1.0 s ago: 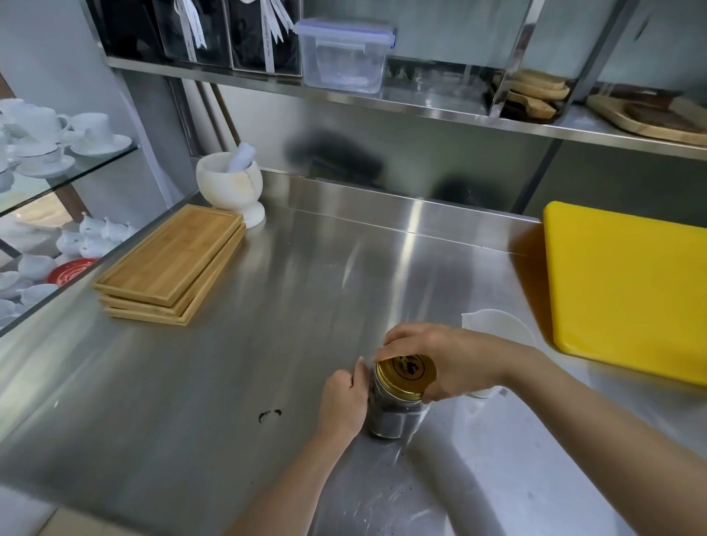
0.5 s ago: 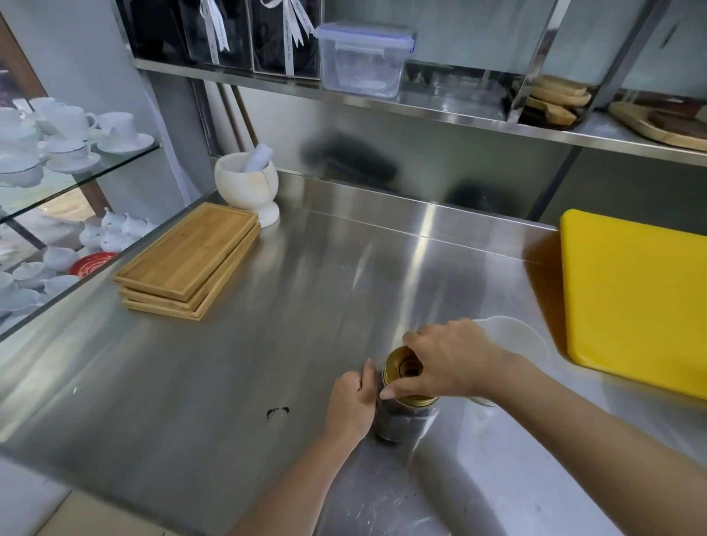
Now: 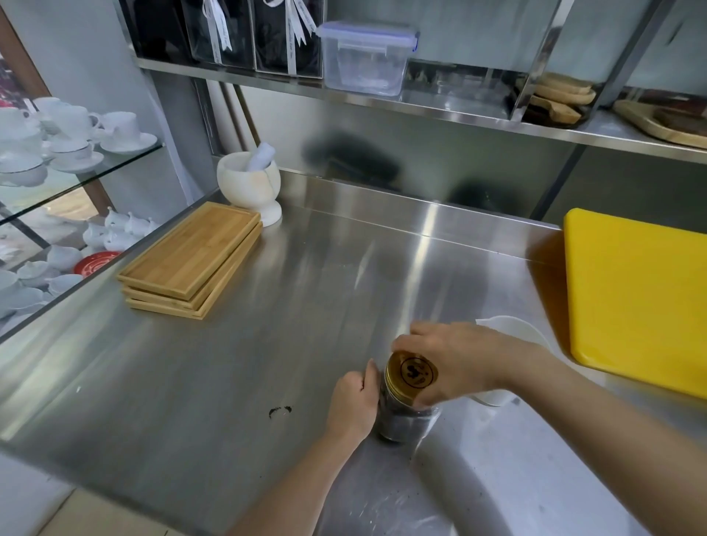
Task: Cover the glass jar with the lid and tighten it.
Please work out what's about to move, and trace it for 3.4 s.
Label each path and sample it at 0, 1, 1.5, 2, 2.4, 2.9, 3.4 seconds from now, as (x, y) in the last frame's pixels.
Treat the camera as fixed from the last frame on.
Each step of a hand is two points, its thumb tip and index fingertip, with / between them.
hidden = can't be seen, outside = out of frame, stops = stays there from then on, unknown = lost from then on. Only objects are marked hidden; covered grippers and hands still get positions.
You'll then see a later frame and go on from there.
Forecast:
gold metal jar lid: (412, 375) (413, 379) (413, 381) (406, 381) (407, 391) (409, 379) (405, 376)
left hand: (374, 358)/(372, 402) (376, 360)/(374, 404) (376, 359)/(375, 403) (371, 363)/(373, 406) (370, 366)/(369, 412) (364, 351)/(368, 387) (367, 353)/(371, 396)
right hand: (407, 400)/(392, 350) (376, 376)/(428, 362) (416, 407)/(382, 352) (373, 406)/(397, 362) (381, 407)/(396, 376) (377, 374)/(407, 365) (374, 376)/(404, 365)

